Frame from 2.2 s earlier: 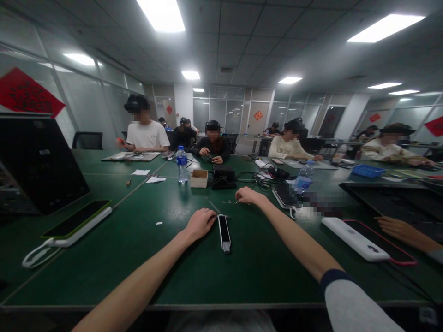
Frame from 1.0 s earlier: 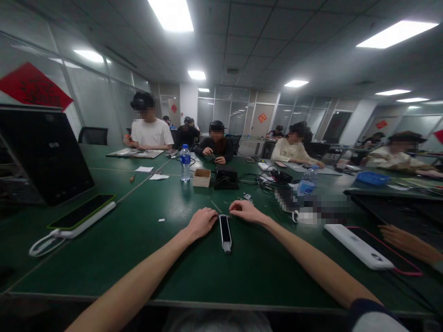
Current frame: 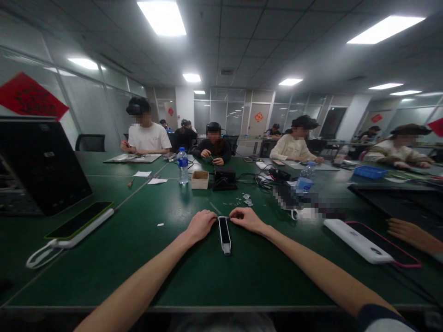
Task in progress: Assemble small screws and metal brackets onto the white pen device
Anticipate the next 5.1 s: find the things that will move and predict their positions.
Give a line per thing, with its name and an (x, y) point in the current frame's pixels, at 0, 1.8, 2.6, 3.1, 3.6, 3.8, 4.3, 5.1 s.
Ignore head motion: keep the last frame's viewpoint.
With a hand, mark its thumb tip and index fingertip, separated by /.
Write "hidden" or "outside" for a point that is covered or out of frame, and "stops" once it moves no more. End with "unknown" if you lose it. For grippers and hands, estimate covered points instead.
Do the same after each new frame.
white pen device: (224, 234) (219, 235) (212, 239) (211, 240) (213, 238) stops

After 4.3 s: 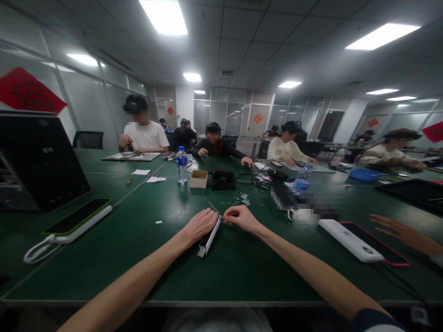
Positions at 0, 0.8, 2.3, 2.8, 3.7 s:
left hand: (213, 219)/(214, 220) (213, 215)/(216, 216) (217, 228)/(219, 230) (213, 224)/(217, 225) (209, 218)/(211, 221)
right hand: (223, 219)/(224, 218) (223, 214)/(225, 211) (231, 229)/(228, 231) (225, 221)/(224, 222) (223, 223)/(223, 220)

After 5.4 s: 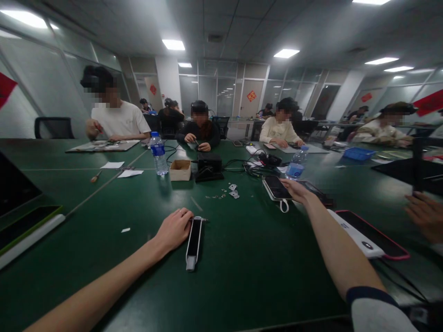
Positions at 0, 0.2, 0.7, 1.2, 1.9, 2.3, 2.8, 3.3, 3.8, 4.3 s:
right hand: (279, 182)/(275, 181) (281, 187)/(273, 180) (283, 190)/(272, 180) (282, 190)/(273, 180) (283, 190)/(273, 180) (283, 191)/(273, 180) (283, 190)/(273, 180) (273, 175)/(272, 170) (227, 190)/(222, 189) (225, 190)/(223, 189)

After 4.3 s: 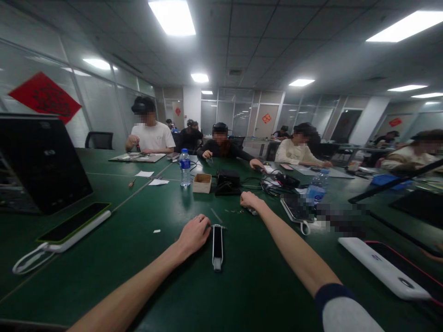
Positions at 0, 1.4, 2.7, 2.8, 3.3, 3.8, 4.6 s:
right hand: (244, 205)/(242, 204) (228, 227)/(228, 224) (244, 212)/(241, 210) (244, 212)/(241, 211) (247, 208)/(245, 211) (242, 210)/(240, 211) (242, 214)/(243, 213)

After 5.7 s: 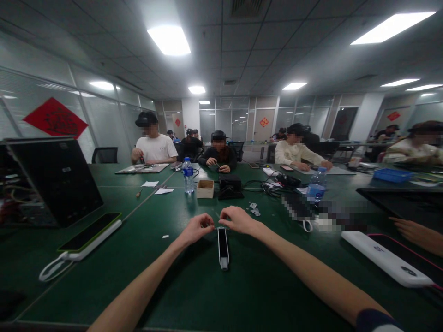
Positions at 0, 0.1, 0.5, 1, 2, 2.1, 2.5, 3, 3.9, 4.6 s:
left hand: (214, 227)/(214, 225) (211, 228)/(213, 225) (213, 231)/(215, 230) (216, 231)/(219, 227) (214, 228)/(211, 222) (211, 227)/(211, 225) (200, 228)/(207, 225) (212, 229)/(212, 228) (215, 227)/(214, 226) (211, 226)/(214, 224)
right hand: (220, 222)/(222, 221) (225, 223)/(226, 223) (229, 230)/(229, 230) (230, 228)/(228, 229) (248, 213)/(248, 213) (247, 213)/(248, 214) (247, 212)/(249, 214) (244, 210)/(245, 213) (216, 213)/(216, 217) (218, 220)/(217, 221)

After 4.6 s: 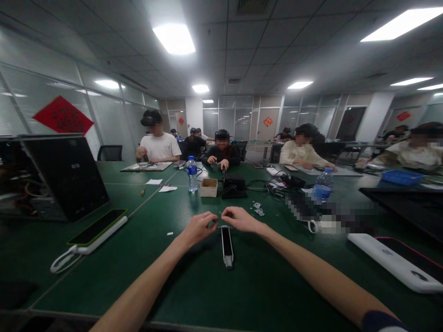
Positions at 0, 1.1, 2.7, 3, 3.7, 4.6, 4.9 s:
left hand: (216, 224)/(218, 222) (216, 230)/(219, 230) (224, 242)/(226, 240) (223, 235)/(223, 236) (217, 231)/(218, 226) stops
right hand: (223, 219)/(222, 219) (236, 229)/(233, 230) (221, 231)/(216, 227) (221, 225)/(218, 220) (242, 225)/(238, 221) (249, 213)/(248, 209) (248, 216)/(247, 214)

